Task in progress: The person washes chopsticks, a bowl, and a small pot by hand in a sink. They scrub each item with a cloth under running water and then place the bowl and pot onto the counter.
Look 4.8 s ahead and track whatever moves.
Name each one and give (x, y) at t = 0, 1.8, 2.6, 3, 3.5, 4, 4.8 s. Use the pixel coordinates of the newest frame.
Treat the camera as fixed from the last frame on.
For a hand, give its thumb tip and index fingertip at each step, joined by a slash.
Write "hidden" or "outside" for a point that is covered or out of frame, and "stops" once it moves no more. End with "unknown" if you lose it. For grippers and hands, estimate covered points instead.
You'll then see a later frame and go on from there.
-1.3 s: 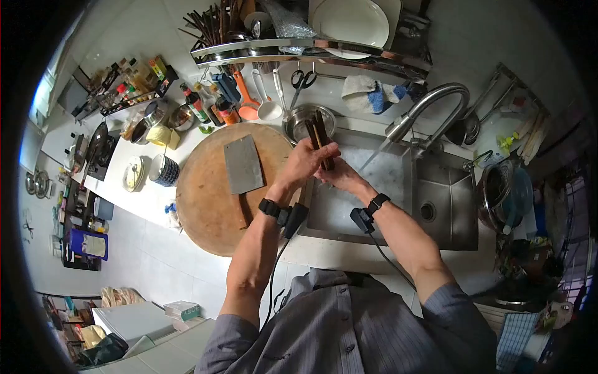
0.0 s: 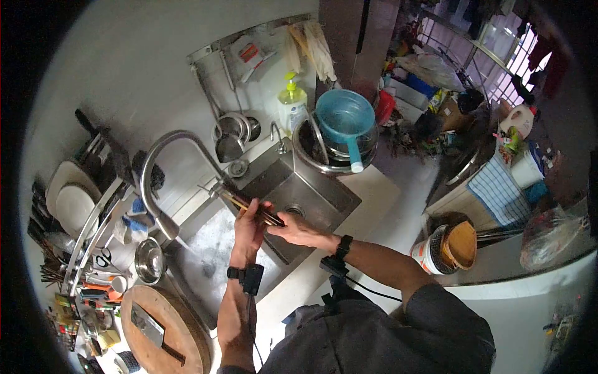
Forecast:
blue-and-white patterned bowl: (132, 361) (132, 361) (132, 361) (132, 361) (132, 361) (131, 364) (137, 334)
blue-and-white patterned bowl: (125, 362) (125, 362) (125, 362) (125, 362) (125, 362) (125, 362) (132, 329)
metal spoon: hidden hidden (123, 359) (123, 359) (123, 359) (121, 356) (136, 324)
left hand: (253, 201)/(258, 201) (255, 264)/(255, 262) outside outside outside (124, 370)/(127, 364) (135, 344)/(130, 333)
right hand: (270, 229)/(273, 216) (265, 262)/(253, 253) outside/(170, 370) outside/(142, 373) (123, 367)/(124, 353) (127, 363)/(127, 355) (133, 339)/(129, 328)

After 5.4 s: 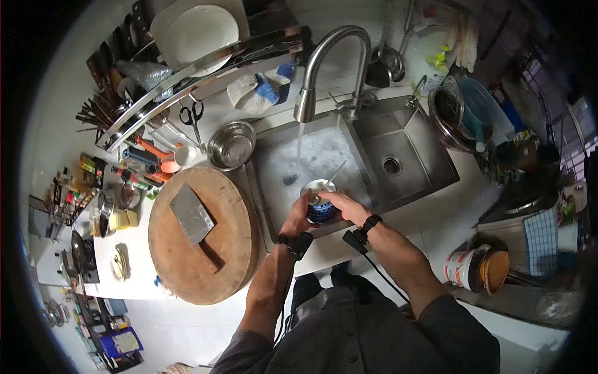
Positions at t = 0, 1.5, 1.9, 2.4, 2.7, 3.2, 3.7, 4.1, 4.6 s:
blue-and-white patterned bowl: (320, 209) (299, 185) stops
blue-and-white patterned bowl: (319, 195) (298, 174) stops
blue-and-white dishcloth: (162, 283) (159, 280) (156, 277) (175, 235) (201, 206) (301, 192) (325, 194) (332, 209) (330, 181)
left hand: (311, 190)/(316, 193) (158, 289)/(152, 288) (143, 285)/(146, 282) (149, 246)/(155, 237) (171, 218)/(182, 214) (279, 200)/(283, 196) (309, 203)/(298, 192) (307, 195)/(294, 181) (313, 191)/(294, 187)
right hand: (320, 192)/(318, 194) (187, 223)/(185, 213) (177, 233)/(178, 229) (155, 233)/(156, 231) (173, 205)/(174, 198) (302, 179)/(303, 181) (337, 191)/(332, 176) (340, 204)/(340, 203) (331, 185)/(333, 181)

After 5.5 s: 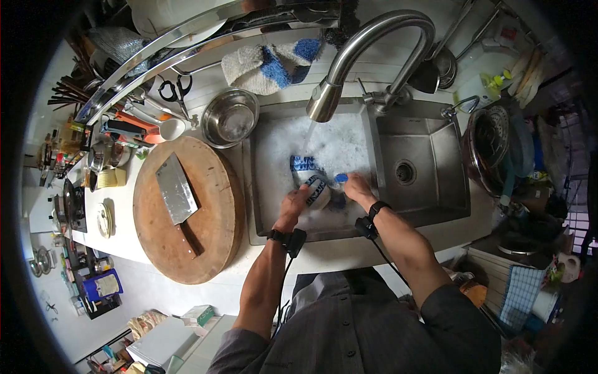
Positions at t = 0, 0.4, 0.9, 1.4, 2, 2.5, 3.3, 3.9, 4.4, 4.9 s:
blue-and-white patterned bowl: (316, 192) (301, 189) (292, 183) (297, 184) (302, 185) (311, 183) (325, 179) (327, 181) (319, 178) (318, 176)
blue-and-white dishcloth: (341, 180) (339, 179) (341, 178) (342, 184) (343, 178) (315, 179) (334, 183) (338, 185) (330, 181) (314, 172)
left hand: (306, 187)/(307, 194) (290, 186)/(286, 190) (304, 187)/(298, 182) (292, 181)/(288, 172) (297, 189)/(302, 183) (317, 192)/(320, 185) (319, 185)/(323, 180) (319, 177)/(322, 175) (316, 176)/(316, 174) (327, 180)/(329, 173)
right hand: (346, 181)/(347, 179) (345, 179)/(346, 175) (349, 181)/(350, 177) (350, 189)/(350, 188) (349, 181)/(348, 179) (318, 188)/(316, 178) (331, 140)/(333, 123) (353, 105)/(353, 88) (335, 184)/(337, 184) (317, 172)/(319, 164)

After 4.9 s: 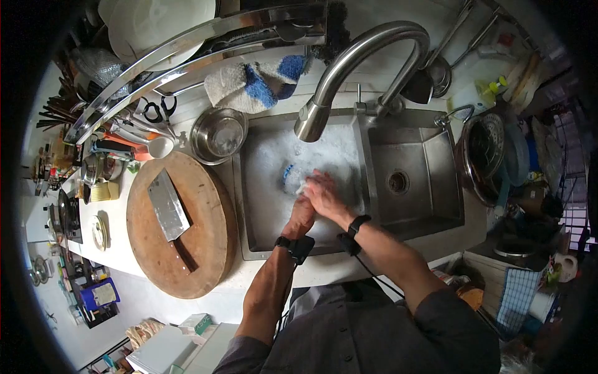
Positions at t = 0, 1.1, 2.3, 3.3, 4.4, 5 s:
blue-and-white patterned bowl: (309, 192) (318, 200) (330, 205) (303, 201) (306, 190) (306, 185)
blue-and-white dishcloth: (305, 188) (312, 192) (327, 190) (314, 196) (315, 203) (319, 207)
left hand: (318, 195)/(320, 188) (315, 202)/(319, 196) (318, 214)/(320, 210) (302, 207)/(293, 190) (303, 199)/(298, 184) (310, 196)/(294, 180)
right hand: (307, 188)/(309, 180) (308, 179)/(310, 185) (327, 190)/(329, 194) (311, 188)/(310, 182) (315, 200)/(325, 191) (316, 203)/(322, 202)

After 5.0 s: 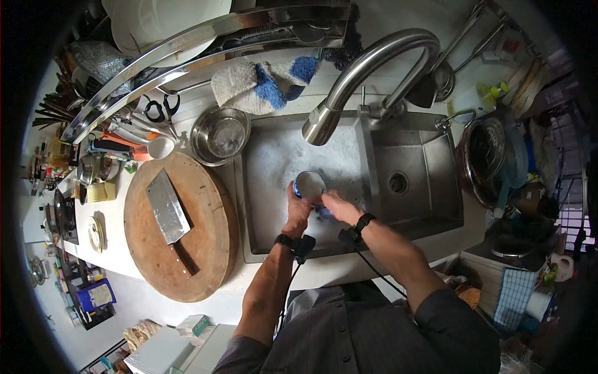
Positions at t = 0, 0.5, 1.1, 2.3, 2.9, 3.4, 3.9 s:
blue-and-white patterned bowl: (308, 187) (312, 186) (309, 192) (308, 201) (312, 200) (315, 199) (317, 198)
blue-and-white dishcloth: (321, 209) (325, 207) (324, 214) hidden (313, 191) (316, 186) (319, 187)
left hand: (312, 198)/(296, 181) (312, 196)/(297, 181) (314, 199)/(294, 184) (308, 189)/(304, 190) (303, 185)/(312, 188) (304, 186)/(315, 189) (304, 184)/(317, 188)
right hand: (318, 205)/(324, 204) (322, 196)/(324, 197) (321, 203)/(319, 206) (315, 195)/(314, 185) (313, 198)/(308, 195) (318, 198)/(314, 191) (324, 201)/(320, 198)

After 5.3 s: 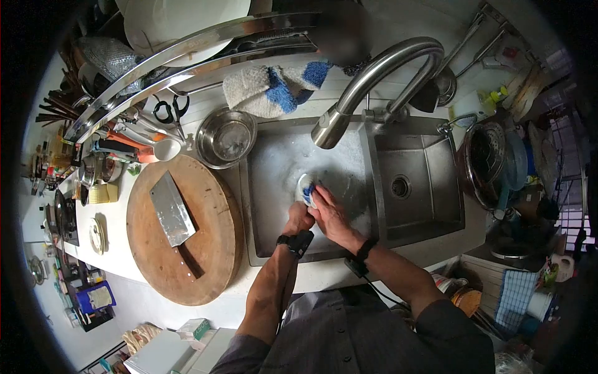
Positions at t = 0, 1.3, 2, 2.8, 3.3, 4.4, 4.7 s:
blue-and-white patterned bowl: (306, 191) (317, 213) (322, 212) (310, 197) (313, 196) (316, 193) (331, 198)
blue-and-white dishcloth: (308, 192) (303, 196) (327, 194) (336, 198) (313, 187) (322, 181) (320, 191)
left hand: (306, 200)/(312, 194) (315, 209)/(318, 207) (312, 205)/(315, 196) (302, 192)/(300, 194) (303, 187)/(311, 191) (318, 204)/(325, 200) (328, 208)/(333, 206)
right hand: (312, 208)/(312, 192) (316, 203)/(309, 197) (331, 200)/(333, 196) (337, 203)/(343, 197) (315, 200)/(316, 197) (322, 207)/(318, 194) (341, 177)/(329, 185)

